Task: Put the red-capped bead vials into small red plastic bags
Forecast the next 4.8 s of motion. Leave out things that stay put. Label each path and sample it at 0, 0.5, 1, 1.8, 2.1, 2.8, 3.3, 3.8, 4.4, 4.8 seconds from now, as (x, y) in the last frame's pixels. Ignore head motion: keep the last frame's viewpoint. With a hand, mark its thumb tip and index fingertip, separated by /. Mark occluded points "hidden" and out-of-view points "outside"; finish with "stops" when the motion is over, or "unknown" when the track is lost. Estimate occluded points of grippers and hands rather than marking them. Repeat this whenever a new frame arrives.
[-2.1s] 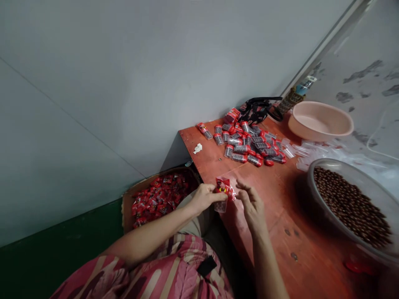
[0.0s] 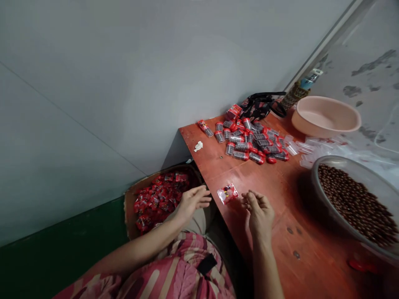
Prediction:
red-capped bead vial: (256, 158) (256, 158) (256, 158) (252, 162) (252, 180) (226, 194) (226, 191) (228, 191) (228, 193) (224, 194)
small red plastic bag: (228, 194) (231, 195) (230, 193) (216, 181) (219, 181) (218, 177) (226, 178) (228, 178) (227, 179) (223, 181)
left hand: (206, 187)/(207, 186) (228, 193)/(233, 189) (230, 189)/(231, 194) (219, 177)/(217, 183) (222, 178)/(221, 182) (219, 173)/(219, 177) (229, 181)/(228, 183) (231, 185)/(230, 188) (231, 188)/(231, 194) (231, 187)/(232, 191)
right hand: (248, 194)/(248, 193) (244, 197)/(243, 196) (236, 186)/(236, 177) (248, 165)/(247, 161) (254, 179)/(260, 175) (228, 201)/(229, 199) (228, 200)/(229, 197) (230, 199)/(231, 197) (230, 196)/(230, 198) (225, 201)/(226, 197)

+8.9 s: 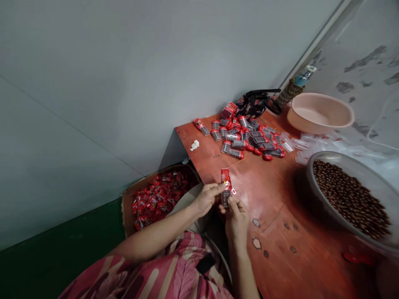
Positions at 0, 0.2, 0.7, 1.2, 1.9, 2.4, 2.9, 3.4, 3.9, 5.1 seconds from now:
red-capped bead vial: (226, 192) (222, 191) (224, 191) (224, 190) (227, 190) (217, 187) hidden hidden hidden hidden
small red plastic bag: (226, 180) (222, 180) (223, 180) (224, 179) (226, 181) (217, 179) hidden hidden hidden hidden
red-capped bead vial: (236, 154) (236, 154) (236, 154) (236, 154) (236, 154) (236, 154) (236, 154) (236, 154) (236, 154) (229, 177)
small red plastic bag: hidden hidden hidden hidden hidden hidden (224, 192) (227, 193) (223, 187) (206, 169)
left hand: (226, 185)/(227, 193) (224, 182)/(225, 190) (223, 180)/(224, 189) (227, 183)/(225, 190) (231, 189)/(231, 196) (221, 190)/(221, 195) (219, 195)/(220, 184) (226, 190)/(230, 185) (223, 184)/(222, 192) (206, 167)/(206, 169)
right hand: (230, 198)/(228, 200) (226, 200)/(227, 199) (228, 199)/(227, 199) (229, 199)/(228, 197) (232, 198)/(231, 196) (221, 193)/(223, 195) (238, 197)/(237, 199) (239, 193)/(239, 190) (229, 178)/(230, 175) (230, 181)/(230, 182)

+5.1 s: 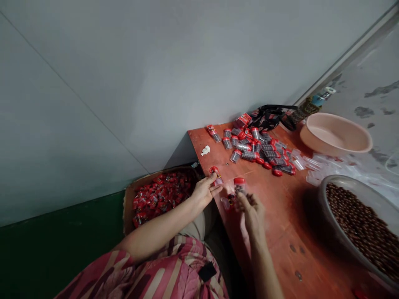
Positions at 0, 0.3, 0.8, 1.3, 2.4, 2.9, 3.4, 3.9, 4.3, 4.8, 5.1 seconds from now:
red-capped bead vial: (239, 188) (230, 196) (232, 197) (232, 194) (233, 196) (235, 197) (233, 198) (228, 195) hidden hidden hidden
small red plastic bag: (216, 176) (223, 178) (229, 182) (232, 181) (230, 182) (232, 186) (232, 189) (228, 190) hidden hidden hidden
left hand: (216, 174)/(215, 176) (224, 176)/(222, 179) (233, 185)/(232, 187) (236, 188)/(234, 191) (237, 190)/(234, 195) (239, 198)/(235, 199) (235, 194)/(232, 201) (230, 198)/(229, 204) (211, 193)/(212, 188) (234, 201)/(238, 198) (238, 201)/(239, 191)
right hand: (240, 191)/(239, 192) (228, 203)/(229, 203) (229, 203)/(231, 202) (229, 202)/(231, 202) (231, 204)/(231, 206) (231, 207)/(232, 209) (229, 207)/(231, 206) (227, 202)/(230, 203) (246, 208)/(246, 210) (247, 209)/(247, 207) (245, 198)/(249, 192)

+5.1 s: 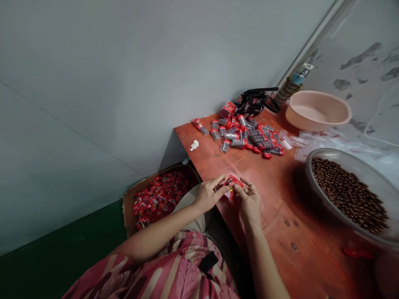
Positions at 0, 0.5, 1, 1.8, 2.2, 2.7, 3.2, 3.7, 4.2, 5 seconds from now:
red-capped bead vial: (224, 146) (224, 146) (222, 145) (219, 184) (221, 183) (222, 183) (224, 183) (226, 184) stops
small red plastic bag: (231, 187) (215, 184) (202, 172) (211, 168) (213, 168) (218, 168) (221, 169) (222, 169) (222, 173) (226, 177)
left hand: (229, 189)/(230, 179) (216, 181)/(213, 188) (204, 169)/(203, 175) (213, 165)/(212, 170) (216, 167)/(215, 170) (223, 171)/(222, 173) (225, 174)/(226, 178) (229, 178)/(227, 182) (226, 180)/(227, 185) (229, 185)/(231, 192)
right hand: (236, 184)/(240, 179) (226, 182)/(231, 177) (222, 147)/(224, 152) (221, 190)/(225, 190) (222, 189)/(226, 190) (223, 188)/(227, 188) (224, 189)/(228, 190) (228, 189)/(229, 190) (229, 191)/(229, 192) (230, 194)/(230, 195)

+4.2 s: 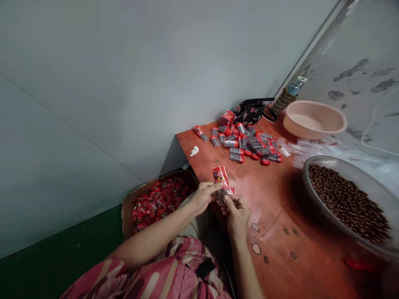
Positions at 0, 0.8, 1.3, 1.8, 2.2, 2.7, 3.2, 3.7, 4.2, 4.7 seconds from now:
red-capped bead vial: (223, 190) (224, 191) (219, 189) (182, 182) hidden hidden hidden hidden hidden hidden
small red plastic bag: (220, 178) (223, 182) (219, 183) (184, 180) hidden hidden hidden hidden hidden hidden
red-capped bead vial: (236, 158) (236, 158) (236, 158) (236, 158) (236, 158) (236, 158) (239, 156) (240, 184) (227, 195) (225, 191)
small red plastic bag: hidden hidden hidden (223, 195) (226, 195) (225, 187) (211, 182) (209, 177) (219, 179) (222, 178)
left hand: (223, 185)/(224, 190) (226, 190)/(228, 197) (223, 194)/(224, 197) (193, 190)/(193, 185) (227, 196)/(228, 189) (224, 187)/(225, 186) (214, 178)/(212, 184) (210, 173)/(210, 177) (220, 176)/(219, 179) (227, 183)/(226, 186)
right hand: (226, 196)/(227, 197) (227, 199)/(228, 200) (223, 202)/(225, 197) (234, 198)/(234, 199) (238, 201)/(238, 204) (228, 182)/(231, 177) (235, 154)/(239, 154) (239, 187)/(243, 186) (226, 201)/(228, 199) (225, 201)/(228, 199)

